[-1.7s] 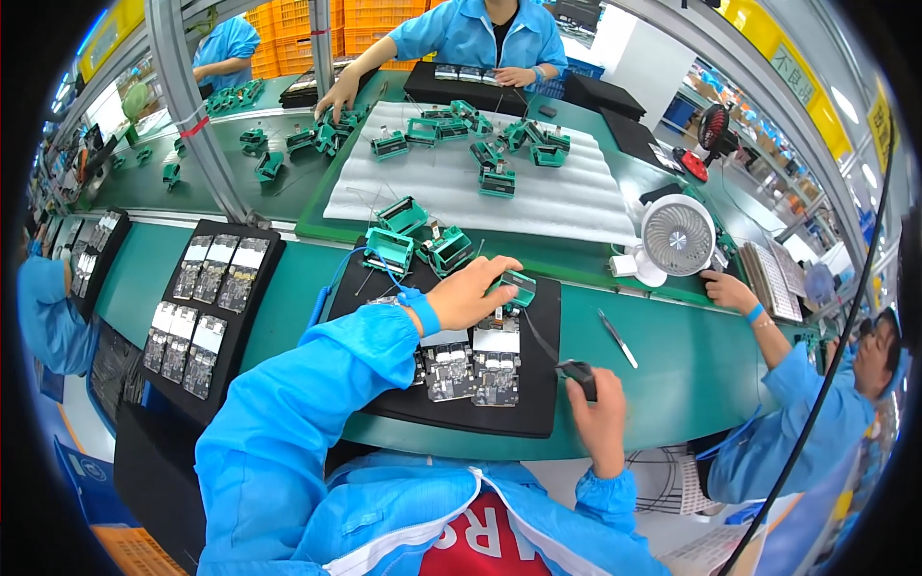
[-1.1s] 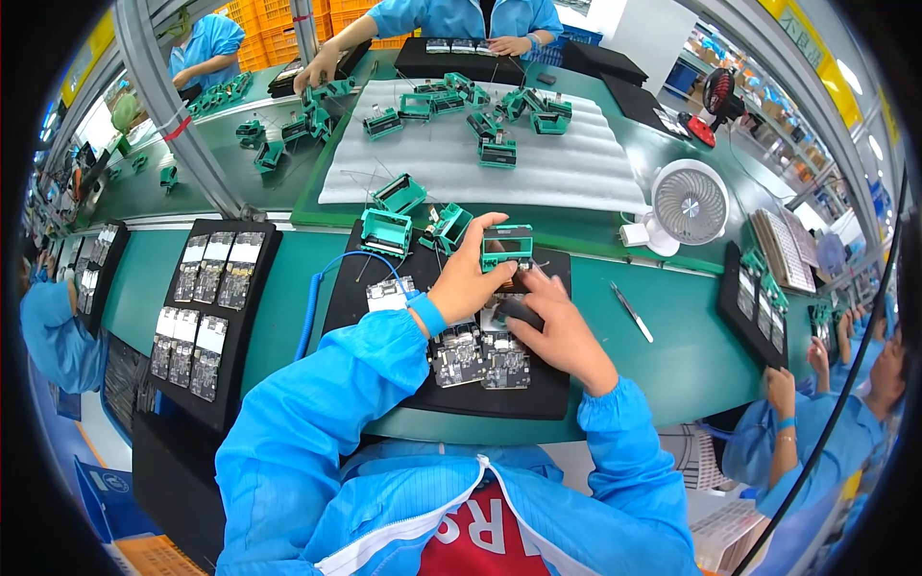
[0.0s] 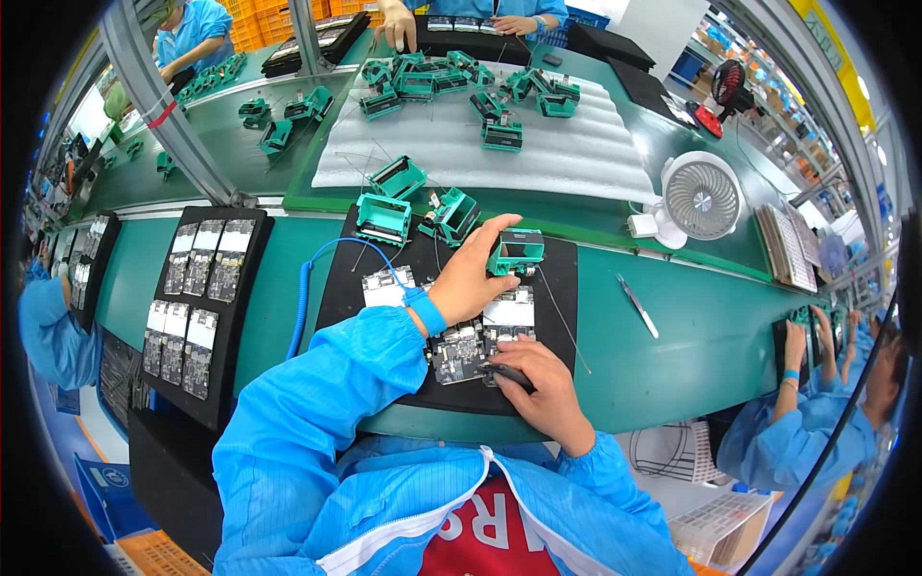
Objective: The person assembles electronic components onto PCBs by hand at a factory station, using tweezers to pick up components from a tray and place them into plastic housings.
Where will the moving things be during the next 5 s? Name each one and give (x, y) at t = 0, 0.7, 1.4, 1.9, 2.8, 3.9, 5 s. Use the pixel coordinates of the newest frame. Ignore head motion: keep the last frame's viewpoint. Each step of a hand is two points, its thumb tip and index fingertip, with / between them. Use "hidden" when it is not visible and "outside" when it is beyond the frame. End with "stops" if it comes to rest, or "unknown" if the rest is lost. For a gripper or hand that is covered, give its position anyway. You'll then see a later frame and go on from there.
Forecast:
green plastic housing: (452, 216) (452, 216) (452, 216) (446, 208) (498, 261) (448, 244) (458, 253)
small black pressing tool: (510, 376) (511, 375) (517, 296) (528, 290) (556, 258) (465, 361) (456, 289)
left hand: (514, 284)/(517, 219) (513, 287)/(528, 229) (510, 287)/(528, 230) (488, 266)/(530, 207) (487, 287)/(486, 198) (451, 276)/(450, 218) (440, 280)/(460, 226)
right hand: (497, 379)/(496, 363) (497, 380)/(503, 362) (517, 302)/(521, 293) (523, 298)/(529, 289) (562, 245)/(536, 239) (470, 369)/(457, 349) (467, 297)/(461, 284)

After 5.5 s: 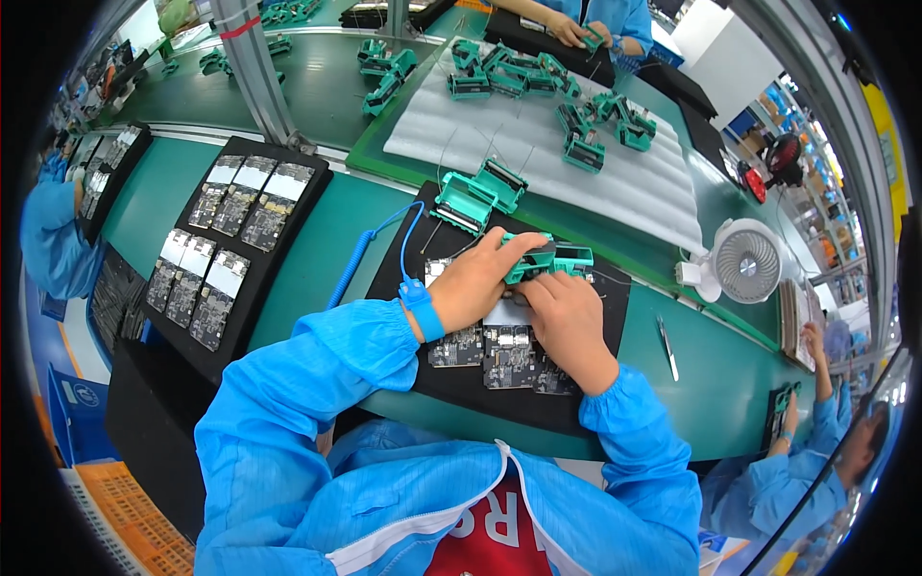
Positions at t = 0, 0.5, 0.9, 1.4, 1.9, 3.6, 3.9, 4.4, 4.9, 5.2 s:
green plastic housing: (572, 261) (572, 261) (572, 261) (572, 261) (572, 261) (572, 261) (572, 261) (572, 261) (572, 261) (559, 277)
green plastic housing: (464, 203) (452, 183) (454, 206) (433, 220) (441, 225) (452, 243) (455, 242) (449, 238) (442, 225) (430, 247)
small black pressing tool: (517, 297) (554, 360) (520, 365) (463, 367) (459, 376) (447, 285) (527, 316) (636, 357) (632, 389) (626, 390)
black foam tray: (497, 320) (497, 320) (497, 320) (497, 320) (497, 320) (497, 320) (497, 320) (497, 320) (493, 314) (504, 339)
circuit board with white label: (552, 372) (552, 372) (552, 372) (552, 372) (552, 372) (552, 372) (552, 372) (552, 372) (552, 372) (601, 370)
circuit board with white label: (507, 343) (507, 343) (507, 343) (507, 343) (507, 343) (507, 343) (507, 343) (507, 343) (507, 343) (547, 359)
circuit board with white label: (454, 334) (454, 334) (454, 334) (454, 334) (454, 334) (454, 334) (454, 334) (454, 334) (454, 334) (468, 347)
left hand: (506, 282)/(543, 236) (500, 211)/(491, 180) (445, 197)/(458, 157) (436, 245)/(428, 192) (447, 257)/(440, 199) (442, 271)/(455, 216) (440, 269)/(456, 218) (441, 266)/(441, 207) (431, 235)/(419, 186) (386, 244)/(388, 202)
right hand: (530, 305)/(526, 294) (546, 361)/(548, 351) (511, 369)/(513, 358) (453, 376)/(456, 360) (449, 385)/(453, 370) (458, 287)/(456, 281) (463, 282)/(459, 278) (619, 360)/(637, 333) (573, 408)/(614, 382) (544, 412)/(546, 386)

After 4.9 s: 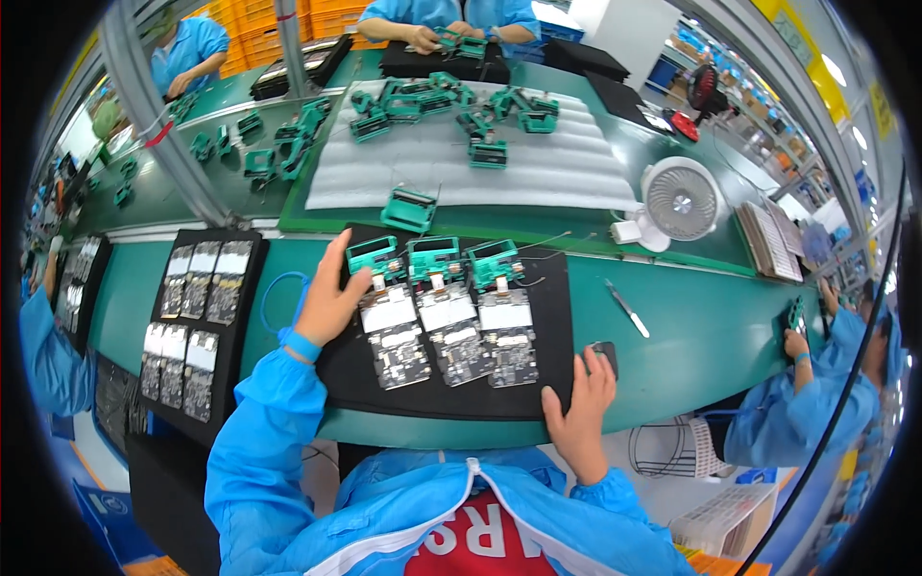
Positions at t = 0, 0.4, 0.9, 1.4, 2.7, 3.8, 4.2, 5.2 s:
green plastic housing: (493, 264) (493, 275) (706, 310) (730, 289) hidden hidden hidden hidden
green plastic housing: (434, 261) (439, 277) (677, 299) hidden hidden hidden hidden hidden
green plastic housing: (373, 261) (368, 283) (631, 292) hidden hidden hidden hidden hidden
metal tweezers: (627, 308) (627, 308) (627, 308) (627, 308) hidden hidden hidden (525, 325)
black foam tray: (444, 328) (464, 348) (646, 358) (721, 326) hidden hidden hidden hidden
circuit board with white label: (509, 337) (520, 349) (713, 365) (742, 327) hidden hidden hidden hidden
circuit board with white label: (454, 333) (469, 352) (697, 361) (729, 328) hidden hidden hidden hidden
circuit board with white label: (393, 336) (412, 361) (662, 365) (717, 331) hidden hidden hidden hidden
circuit board with white label: (199, 374) (199, 374) (199, 374) (199, 374) (207, 362) (368, 321) (391, 323) (393, 333)
circuit board with white label: (197, 279) (197, 279) (197, 279) (197, 279) (208, 280) (438, 342) (447, 343) (455, 333)
circuit board with white label: (228, 281) (228, 281) (228, 281) (228, 281) (248, 285) (513, 349) (510, 339) (510, 339)
left hand: (364, 272)/(345, 232) (324, 291)/(320, 254) (485, 400)/(495, 334) (380, 439)/(386, 397) (230, 379)/(201, 356) (377, 355)/(347, 306) (425, 381)/(422, 335) (508, 412)/(523, 365)
right hand: (547, 393)/(579, 358) (517, 405)/(515, 380) (718, 406)/(708, 378) (750, 359)/(754, 355) (228, 239)/(240, 225) (458, 304)/(455, 293) (596, 299)/(600, 280) (528, 347)/(535, 341)

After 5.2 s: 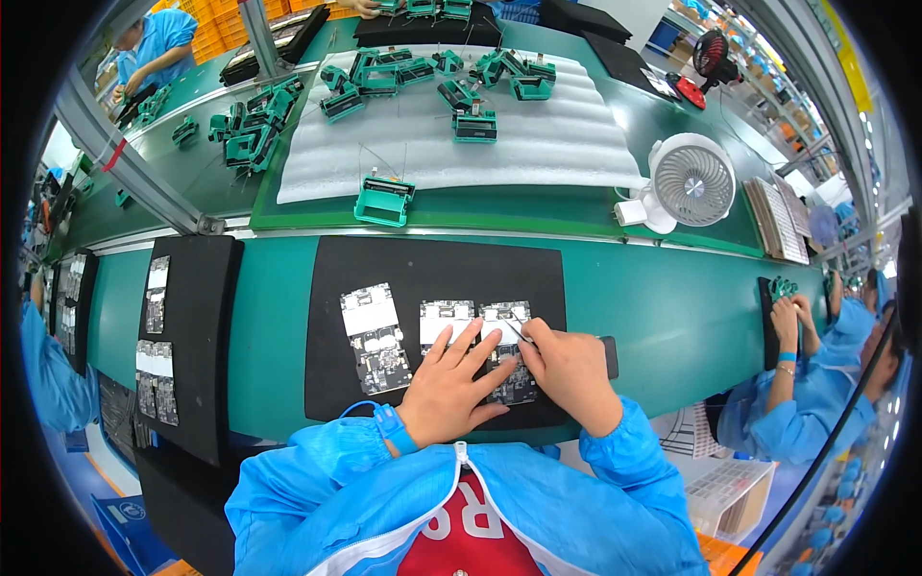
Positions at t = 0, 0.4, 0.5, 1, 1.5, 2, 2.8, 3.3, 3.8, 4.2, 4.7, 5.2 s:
green plastic housing: (385, 202) (385, 202) (385, 202) (385, 202) (385, 202) (385, 202) (385, 202) (385, 202) (385, 202) (374, 187) (365, 249) (356, 250)
metal tweezers: (517, 330) (506, 332) (504, 332) (466, 332) (437, 327) (416, 337) (367, 337) (468, 307) (558, 279) (596, 311) hidden hidden
left hand: (501, 411)/(517, 364) (506, 408)/(517, 362) (507, 407)/(518, 362) (466, 410)/(469, 355) (460, 409)/(461, 354) (455, 423)/(459, 373) (406, 403)/(411, 372) (404, 404)/(409, 373) (387, 273)/(393, 236) (379, 209)/(371, 199) (363, 234)/(357, 218) (388, 272)/(368, 234)
right hand: (523, 344)/(530, 338) (518, 345)/(522, 328) (516, 345)/(521, 330) (486, 338)/(494, 329) (462, 341)/(466, 323) (448, 340)/(456, 326) (402, 338)/(408, 330) (394, 344)/(389, 321) (569, 290)/(574, 268) (606, 300)/(611, 280) (384, 218)/(372, 197) (288, 141)/(269, 143)

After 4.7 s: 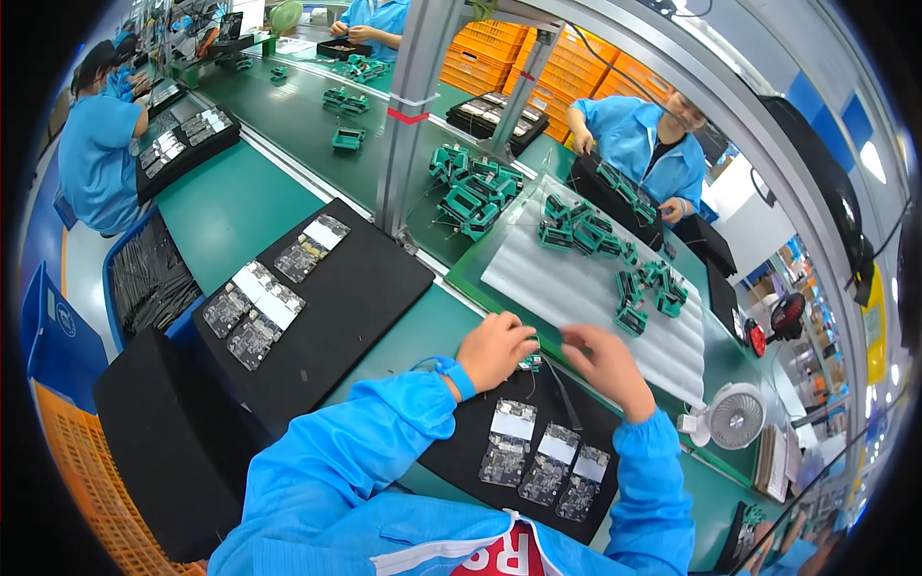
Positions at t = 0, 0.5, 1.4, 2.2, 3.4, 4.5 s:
green plastic housing: hidden hidden (609, 381) (613, 325) (564, 382) (564, 382)
green plastic housing: hidden (480, 212) (619, 393) (642, 384) (603, 411) (606, 424)
small black pressing tool: (629, 510) (629, 510) (629, 510) (629, 510) (637, 508) (594, 506)
left hand: (535, 348)/(532, 332) (531, 384)/(537, 350) (593, 414)/(638, 373) (593, 352)/(619, 292) (594, 420)/(612, 389) (589, 445)/(617, 407)
right hand: (567, 351)/(565, 331) (493, 223)/(475, 209) (628, 408)/(630, 393) (663, 383)/(649, 380) (608, 515)/(643, 493) (563, 505)/(574, 494)

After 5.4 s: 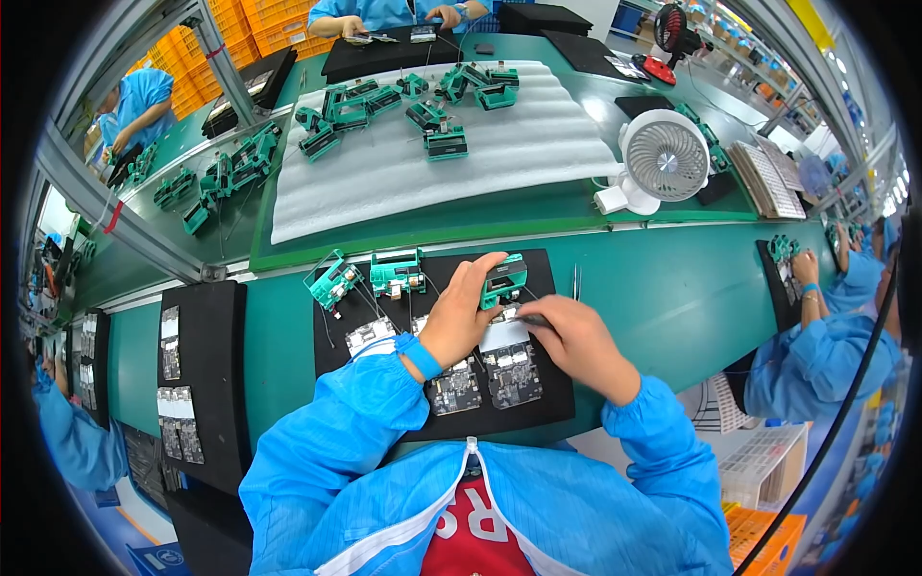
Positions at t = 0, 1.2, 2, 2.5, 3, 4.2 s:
green plastic housing: (396, 274) (396, 274) (396, 274) (396, 274) (396, 274) (438, 257)
green plastic housing: (503, 281) (505, 281) (523, 273) (513, 272) (513, 269) (502, 266)
small black pressing tool: (534, 321) (494, 320) (540, 320) (537, 304) (519, 310) (445, 354)
left hand: (499, 308)/(503, 254) (486, 305)/(506, 258) (517, 296)/(516, 243) (505, 305)/(504, 243) (506, 307)/(501, 239) (451, 283)/(428, 232)
right hand: (529, 330)/(524, 313) (517, 321)/(509, 312) (537, 309)/(540, 302) (537, 301)/(541, 271) (525, 311)/(529, 296) (452, 364)/(455, 345)

